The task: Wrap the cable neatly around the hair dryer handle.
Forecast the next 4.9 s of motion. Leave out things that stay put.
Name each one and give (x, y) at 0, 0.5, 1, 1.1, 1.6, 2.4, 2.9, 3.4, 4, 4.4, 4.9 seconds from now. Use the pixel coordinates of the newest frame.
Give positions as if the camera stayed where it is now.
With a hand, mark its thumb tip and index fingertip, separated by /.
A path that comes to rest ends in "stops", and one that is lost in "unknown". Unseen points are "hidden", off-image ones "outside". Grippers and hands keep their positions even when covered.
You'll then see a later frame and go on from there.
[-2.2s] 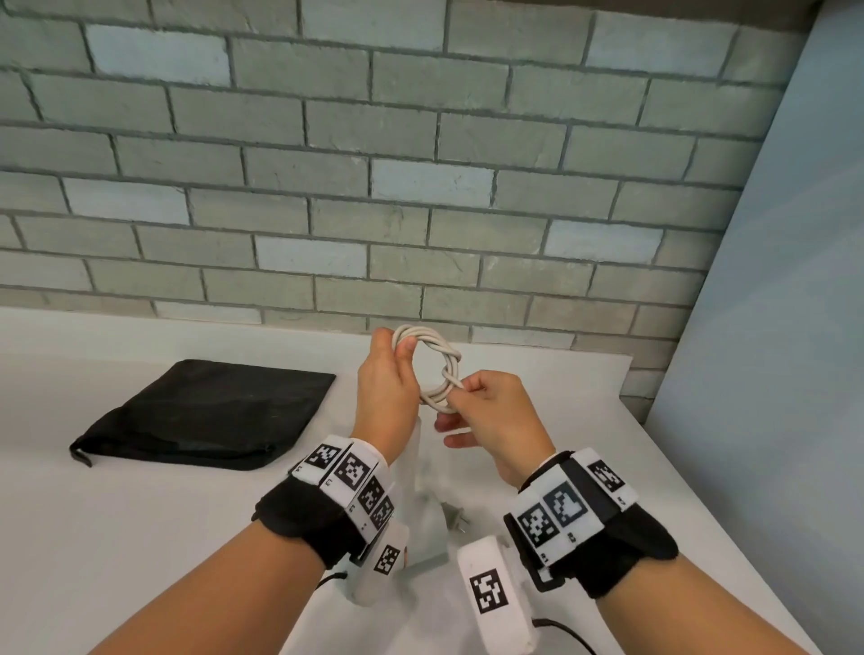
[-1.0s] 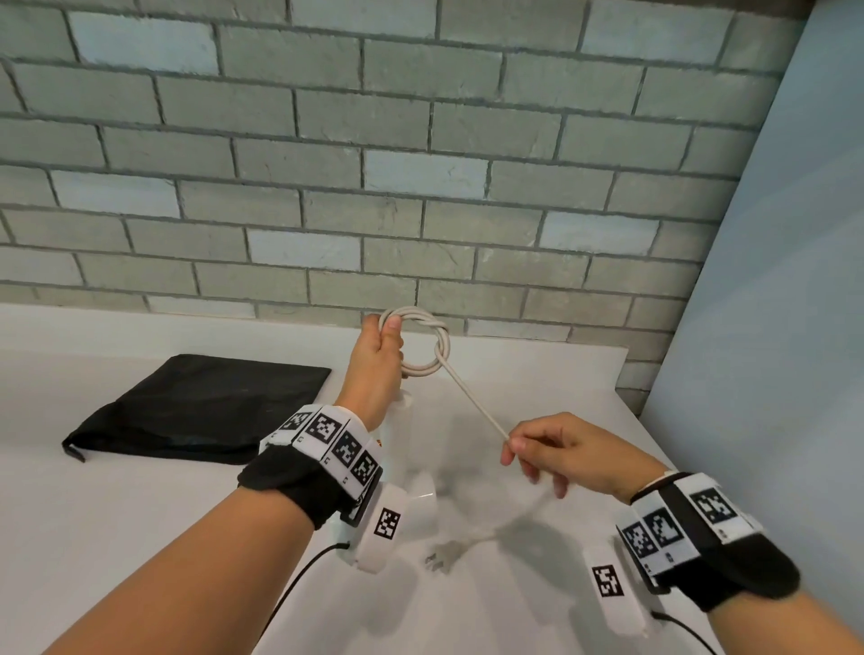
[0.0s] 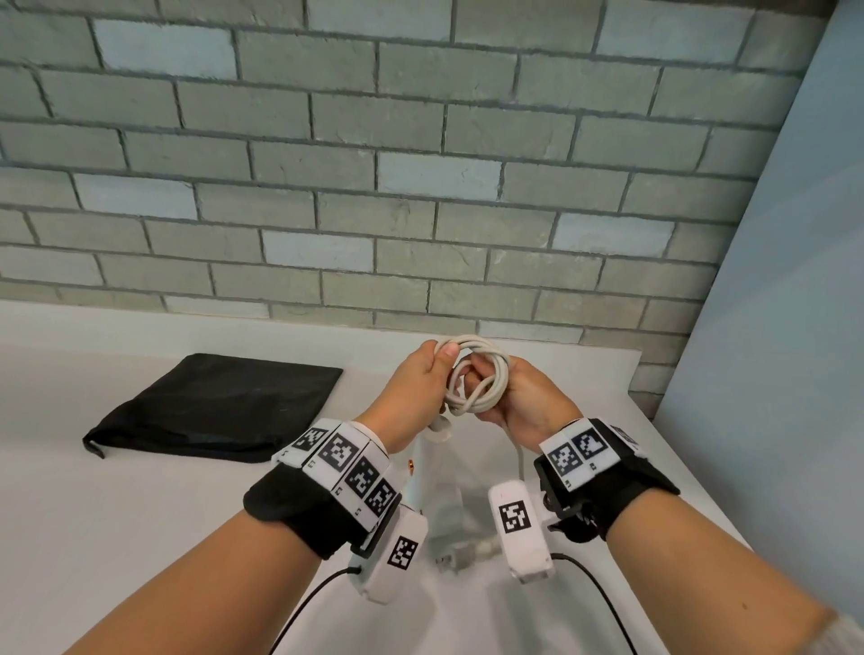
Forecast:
left hand: (453, 339)/(467, 356) (456, 335)/(467, 366) (457, 327)/(466, 367) (459, 327)/(467, 365) (473, 331)/(472, 357) (498, 365)/(478, 363) (479, 348)/(465, 359) (481, 351)/(458, 371) (471, 347)/(456, 364) (474, 343)/(453, 357) (466, 331)/(451, 347)
right hand: (467, 352)/(459, 368) (474, 367)/(476, 342) (474, 363)/(467, 361) (465, 365)/(468, 367) (483, 381)/(487, 385) (535, 313)/(533, 320) (583, 291)/(563, 267) (487, 366)/(472, 349) (473, 374)/(458, 366) (479, 391)/(480, 354) (505, 380)/(505, 387)

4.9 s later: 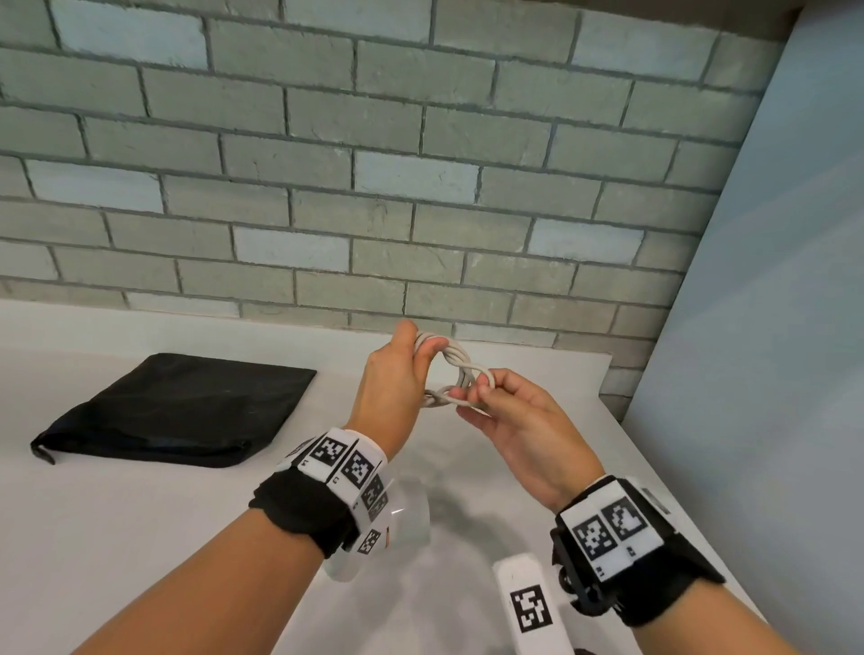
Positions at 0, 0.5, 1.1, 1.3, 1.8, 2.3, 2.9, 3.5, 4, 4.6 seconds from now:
left hand: (440, 335)/(424, 350) (421, 325)/(410, 342) (416, 320)/(406, 343) (420, 318)/(420, 345) (408, 322)/(412, 342) (398, 321)/(410, 344) (406, 330)/(415, 352) (418, 339)/(422, 362) (420, 344)/(420, 361) (430, 341)/(431, 344)
right hand: (477, 384)/(477, 391) (496, 354)/(487, 360) (513, 332)/(506, 355) (524, 317)/(513, 336) (532, 337)/(520, 348) (502, 395)/(481, 367) (454, 387)/(438, 379) (446, 378)/(448, 374) (430, 405)/(442, 361) (478, 360)/(465, 370)

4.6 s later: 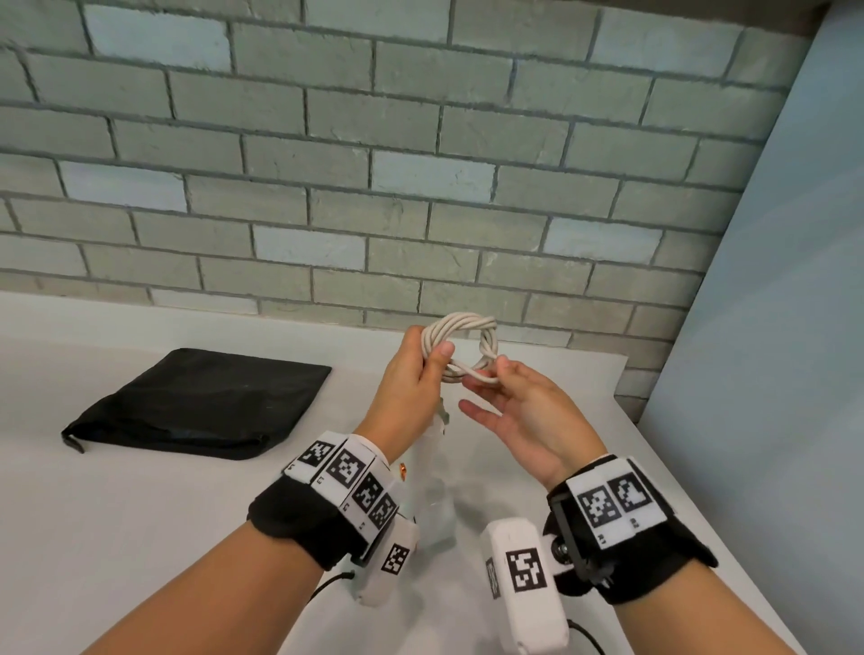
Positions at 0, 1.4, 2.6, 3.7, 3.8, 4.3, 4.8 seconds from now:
left hand: (446, 338)/(447, 341) (454, 343)/(467, 360) (448, 335)/(459, 359) (457, 328)/(449, 348) (468, 333)/(450, 350) (466, 383)/(455, 356) (469, 365)/(465, 375)
right hand: (494, 357)/(481, 366) (466, 371)/(468, 392) (466, 378)/(471, 376) (475, 350)/(465, 355) (480, 347)/(468, 350) (469, 371)/(466, 360) (504, 349)/(488, 344)

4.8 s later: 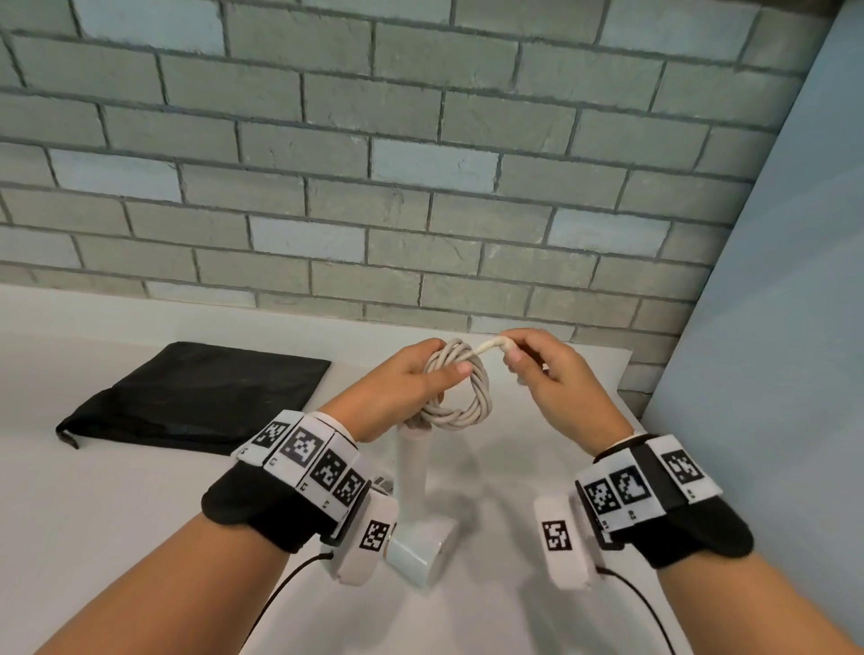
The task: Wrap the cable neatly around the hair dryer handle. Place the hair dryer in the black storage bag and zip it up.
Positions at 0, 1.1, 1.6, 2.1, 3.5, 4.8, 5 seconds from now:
white hair dryer with cord: (413, 479) (396, 495) (411, 474) (465, 511) (393, 517) (463, 490) (464, 491)
black zippered storage bag: (203, 398) (203, 398) (203, 398) (203, 398) (275, 489) (285, 452) (288, 453)
left hand: (472, 362)/(467, 373) (436, 338)/(438, 365) (363, 389)/(367, 407) (375, 511)/(368, 529) (339, 427)/(348, 430) (244, 491)/(275, 433) (248, 493)/(279, 434)
right hand: (508, 345)/(491, 340) (428, 474)/(431, 412) (423, 492)/(404, 444) (468, 513)/(429, 498) (378, 428)/(366, 425) (433, 561)/(396, 510) (437, 562)/(395, 516)

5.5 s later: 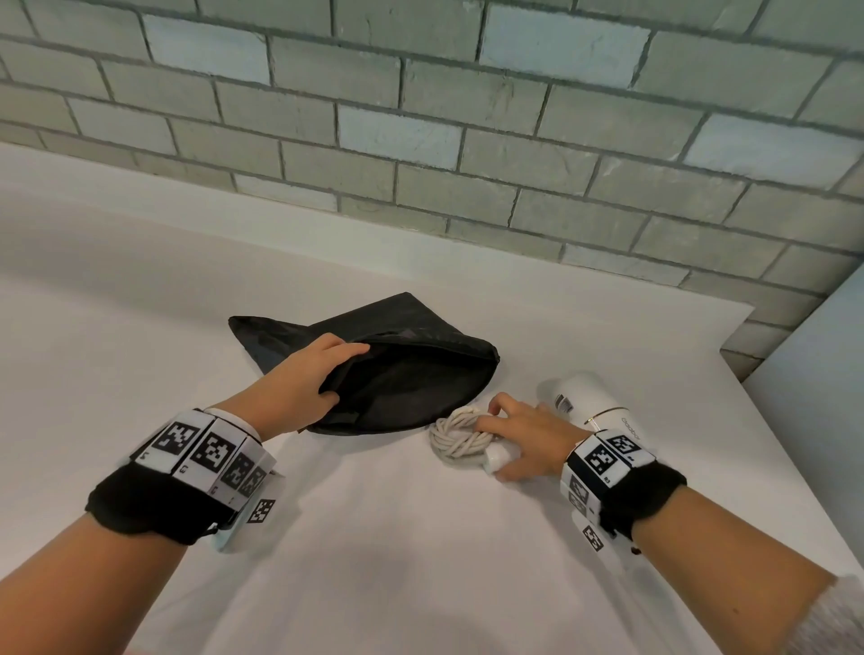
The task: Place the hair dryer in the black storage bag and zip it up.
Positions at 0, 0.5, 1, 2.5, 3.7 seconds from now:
white hair dryer with cord: (543, 425) (550, 422) (443, 442) (533, 451) hidden
black zippered storage bag: (378, 365) (379, 366) (402, 370) (465, 422) (480, 411)
left hand: (336, 392)/(370, 343) (335, 395)/(373, 341) (345, 399)/(407, 353) (401, 466)/(409, 461) (564, 478)/(561, 470)
right hand: (496, 475)/(475, 434) (508, 456)/(487, 428) (431, 504)/(387, 487) (551, 415)/(546, 392) (567, 462)/(573, 432)

